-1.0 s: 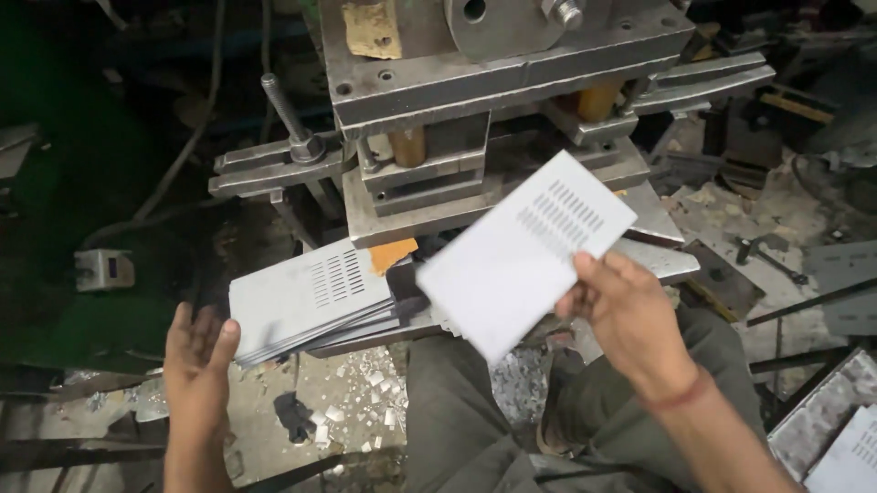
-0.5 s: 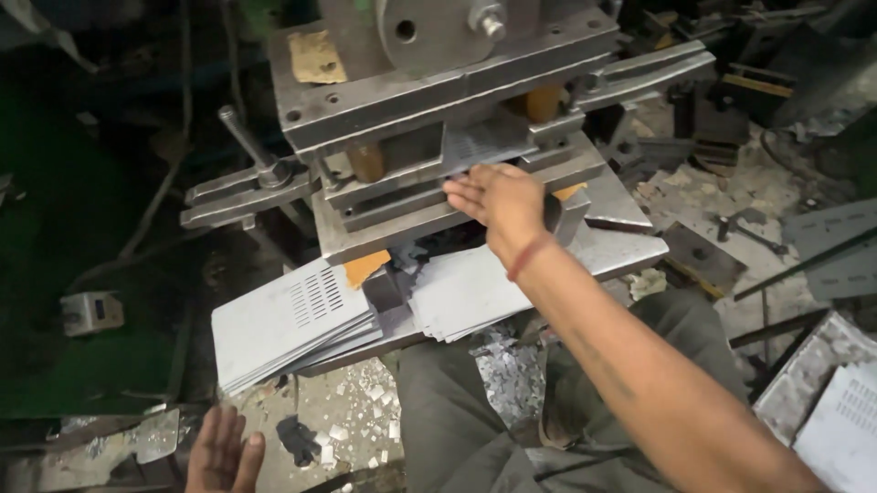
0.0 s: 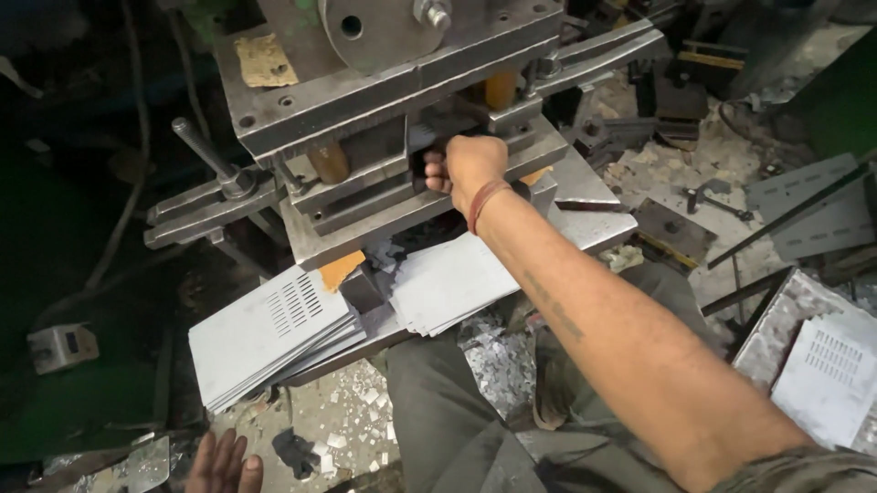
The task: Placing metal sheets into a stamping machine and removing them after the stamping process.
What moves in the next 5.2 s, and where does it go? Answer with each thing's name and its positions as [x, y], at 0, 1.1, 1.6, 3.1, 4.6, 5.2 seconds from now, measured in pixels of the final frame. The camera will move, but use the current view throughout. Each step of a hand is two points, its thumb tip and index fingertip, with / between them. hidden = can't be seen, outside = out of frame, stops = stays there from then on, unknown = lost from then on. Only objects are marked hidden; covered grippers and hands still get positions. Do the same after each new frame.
slotted grey metal sheet: [447, 129] [441, 136] [427, 158] [441, 297] [441, 297] hidden
slotted grey metal sheet: [267, 330] [267, 330] [258, 326] [436, 133] [448, 224] [453, 272]
slotted grey metal sheet: hidden hidden hidden [257, 336] [226, 348] [444, 282]
left hand: [251, 466]/[209, 441] [266, 387]/[241, 306] [245, 397]/[209, 308] [377, 396]/[331, 340] [223, 436]/[172, 337] [449, 369]/[376, 269]
right hand: [456, 151]/[439, 148] [456, 149]/[440, 154] [454, 154]/[444, 160] [446, 163]/[428, 159] [498, 246]/[481, 241] [474, 315]/[465, 321]

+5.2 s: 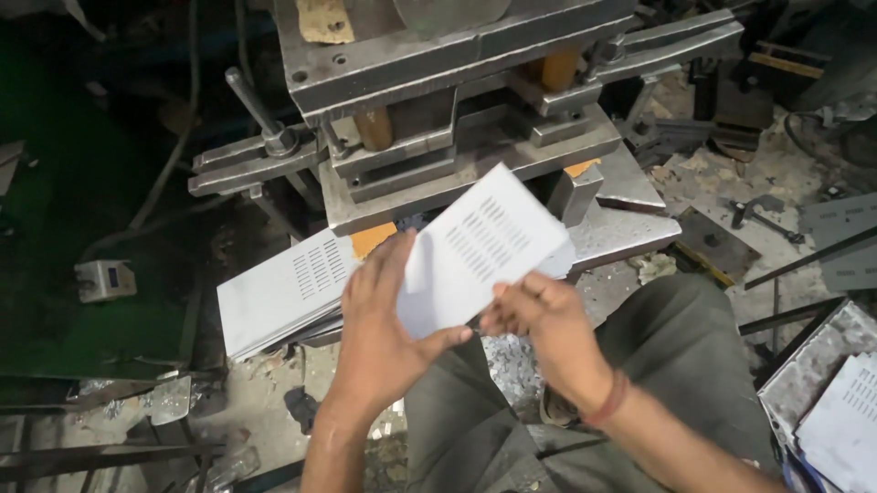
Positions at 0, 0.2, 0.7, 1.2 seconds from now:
slotted grey metal sheet: [477, 255] [492, 178] [490, 105] [497, 103]
left hand: [469, 344]/[410, 235] [428, 313]/[369, 236] [417, 363]/[377, 292] [312, 333]/[279, 274]
right hand: [501, 294]/[491, 299] [531, 194]/[511, 197] [501, 130]/[480, 127] [493, 134]/[479, 134]

